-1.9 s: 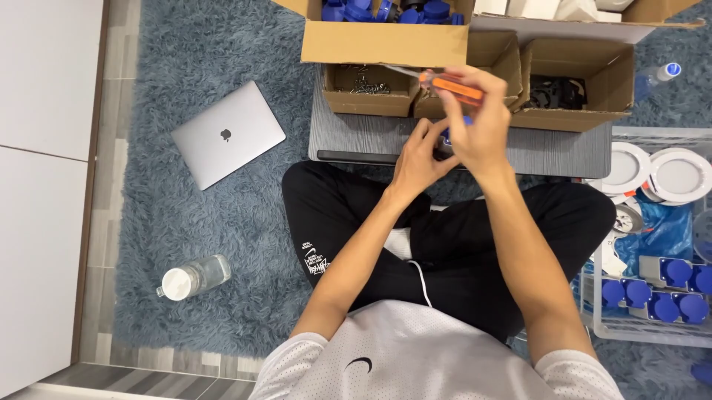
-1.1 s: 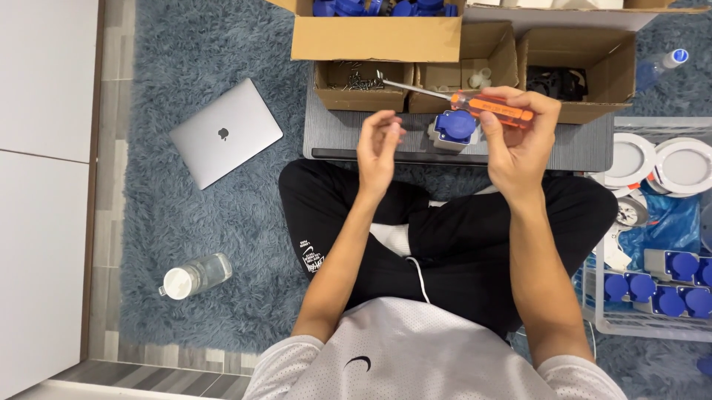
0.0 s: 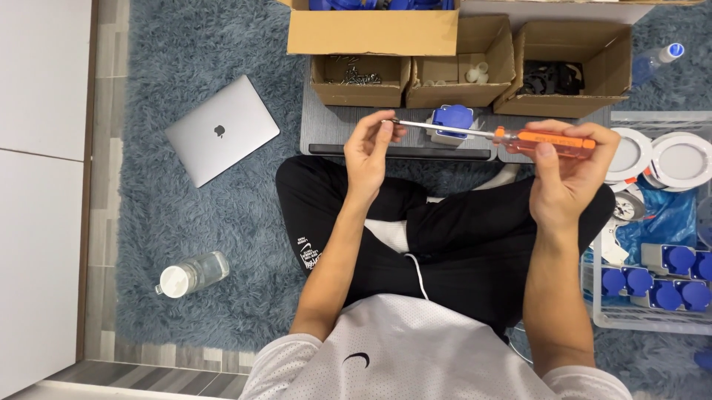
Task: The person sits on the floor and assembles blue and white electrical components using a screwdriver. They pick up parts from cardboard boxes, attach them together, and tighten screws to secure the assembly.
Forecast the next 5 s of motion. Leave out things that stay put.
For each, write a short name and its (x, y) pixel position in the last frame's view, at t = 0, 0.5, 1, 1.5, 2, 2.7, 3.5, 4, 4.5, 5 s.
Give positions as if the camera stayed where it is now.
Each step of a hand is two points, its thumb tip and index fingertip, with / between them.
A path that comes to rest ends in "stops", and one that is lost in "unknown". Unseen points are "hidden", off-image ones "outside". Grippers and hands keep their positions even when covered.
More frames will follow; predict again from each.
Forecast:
orange-handled screwdriver: (503, 137) (514, 151) (506, 162) (503, 164) (500, 165) (498, 164) (509, 161) (573, 163) (565, 109) (541, 100)
small metal screw: (392, 121) (401, 133) (405, 138) (404, 141) (402, 143) (403, 149) (412, 152) (453, 197) (473, 136) (468, 135)
left hand: (389, 126)/(393, 114) (398, 136)/(403, 125) (399, 139)/(403, 129) (401, 144)/(405, 132) (399, 146)/(403, 134) (397, 150)/(404, 142) (409, 154)/(414, 150) (454, 140)/(455, 116) (460, 148)/(455, 112) (462, 148)/(455, 113)
right hand: (545, 142)/(572, 135) (559, 159)/(583, 154) (548, 170)/(563, 166) (547, 172)/(559, 167) (544, 173)/(556, 168) (539, 171)/(551, 163) (548, 166)/(564, 153) (617, 149)/(684, 120) (599, 94)/(676, 59) (572, 96)/(632, 42)

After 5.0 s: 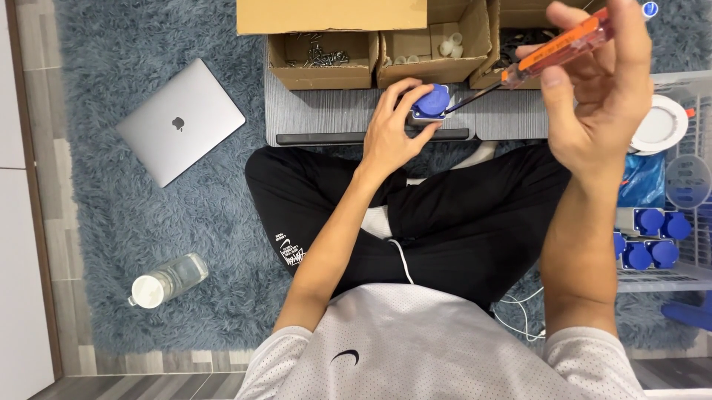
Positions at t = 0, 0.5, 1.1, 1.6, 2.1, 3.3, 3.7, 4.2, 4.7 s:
orange-handled screwdriver: (521, 71) (517, 75) (516, 75) (510, 67) (513, 67) (512, 68) (506, 70) (503, 68) (497, 58)
right hand: (553, 65)/(620, 0) (496, 67)/(578, 9) (533, 74)/outside (497, 47)/outside (527, 69)/(562, 2) (526, 73)/(556, 19) (490, 75)/(542, 4) (463, 62)/outside (497, 62)/outside

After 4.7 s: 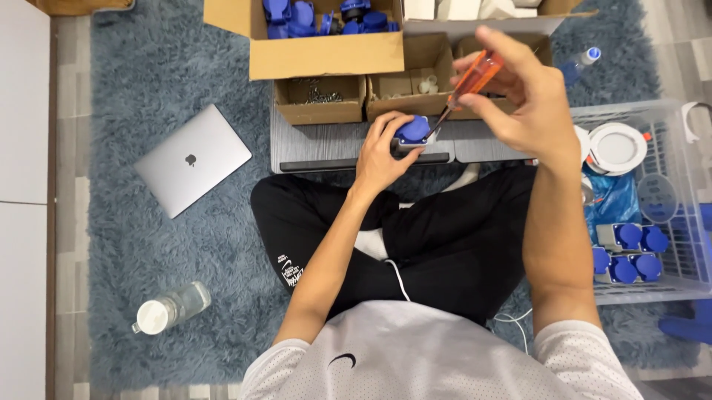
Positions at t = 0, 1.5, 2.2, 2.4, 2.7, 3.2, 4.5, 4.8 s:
orange-handled screwdriver: (459, 94) (461, 84) (463, 83) (462, 89) (467, 94) (425, 108) (421, 102) (427, 104)
blue and white electrical socket: (411, 132) (410, 129) (408, 124) (408, 125) (413, 127) (385, 131) (399, 126) (401, 126)
left hand: (422, 148)/(413, 119) (419, 143)/(411, 114) (419, 140)/(411, 110) (418, 140)/(411, 110) (420, 140)/(414, 112) (392, 144)/(384, 118) (403, 144)/(398, 115) (405, 143)/(400, 113)
right hand: (462, 98)/(480, 34) (451, 78)/(471, 33) (471, 83)/(478, 20) (455, 85)/(478, 28) (451, 75)/(483, 38) (427, 99)/(434, 54) (423, 88)/(433, 78) (443, 96)/(437, 85)

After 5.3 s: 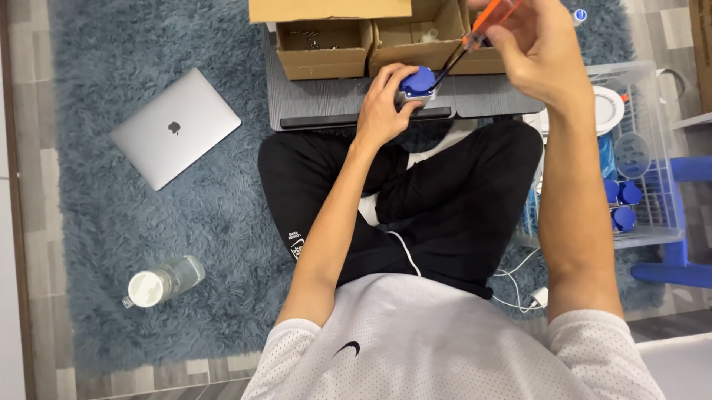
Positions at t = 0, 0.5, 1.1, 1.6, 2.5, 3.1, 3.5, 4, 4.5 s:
orange-handled screwdriver: (472, 40) (466, 37) (459, 40) (511, 48) (453, 183) (452, 171) (446, 178) (454, 164) (475, 121)
blue and white electrical socket: (416, 86) (416, 87) (413, 92) (406, 97) (421, 158) (416, 159) (404, 160) (389, 158) (380, 158)
left hand: (420, 103)/(416, 70) (418, 105)/(415, 72) (416, 111)/(411, 78) (410, 115)/(405, 83) (418, 169)/(422, 134) (407, 186)/(397, 134) (402, 171)/(393, 133) (385, 170)/(376, 136) (377, 168)/(368, 136)
right hand: (491, 28)/(487, 12) (454, 28)/outside (450, 57)/outside (524, 38)/outside (461, 144)/(425, 146) (433, 173)/(430, 136) (418, 180)/(429, 134) (452, 162)/(457, 158) (460, 124)/(461, 111)

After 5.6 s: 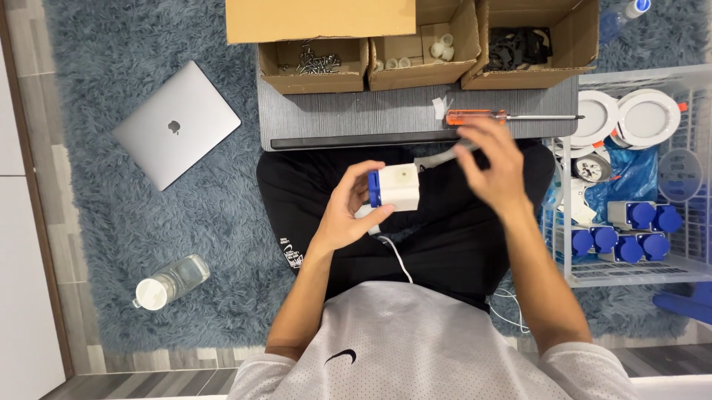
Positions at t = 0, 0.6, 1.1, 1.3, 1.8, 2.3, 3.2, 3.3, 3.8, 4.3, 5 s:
blue and white electrical socket: (394, 188) (409, 199) (399, 198) (402, 196) (404, 195) (405, 199) (400, 203) (399, 204) (396, 198) (417, 197) (420, 213)
left hand: (393, 210)/(381, 165) (410, 232)/(402, 174) (395, 204)/(396, 171) (401, 213)/(398, 174) (403, 221)/(393, 172) (401, 224)/(403, 181) (402, 228)/(394, 174) (398, 223)/(391, 170) (384, 197)/(391, 170) (421, 223)/(416, 179) (414, 233)/(405, 187)
right hand: (455, 146)/(457, 130) (426, 207)/(421, 171) (408, 222)/(412, 175) (423, 202)/(417, 162) (411, 215)/(415, 178) (417, 203)/(418, 166) (415, 213)/(413, 175) (410, 220)/(411, 178) (409, 214)/(406, 201) (438, 209)/(430, 168) (411, 234)/(421, 187)

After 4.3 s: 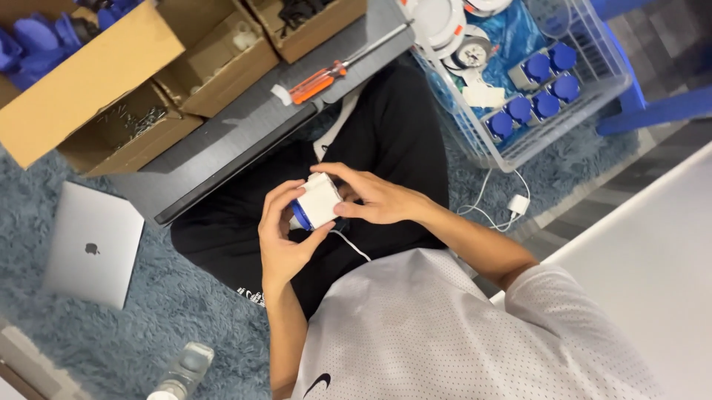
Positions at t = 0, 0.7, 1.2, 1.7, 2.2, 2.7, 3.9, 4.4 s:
blue and white electrical socket: (317, 202) (334, 210) (429, 119) (533, 27) (494, 50) (495, 51) (477, 81) (477, 81)
gray wood-grain lap table: (256, 92) (256, 92) (256, 92) (256, 92) (222, 62) (246, 110) (246, 243) (246, 243)
left hand: (334, 223)/(302, 189) (341, 230)/(306, 196) (309, 227)/(285, 205) (264, 191)/(249, 173) (208, 106)/(211, 101) (244, 157)/(242, 161) (316, 251)/(314, 259) (271, 218)/(268, 228)
right hand: (334, 206)/(314, 167) (331, 239)/(314, 192) (416, 146)/(427, 89) (516, 31)/(542, 0) (480, 59)/(506, 42) (483, 62)/(510, 36) (342, 192)/(343, 192) (335, 172)/(336, 168)

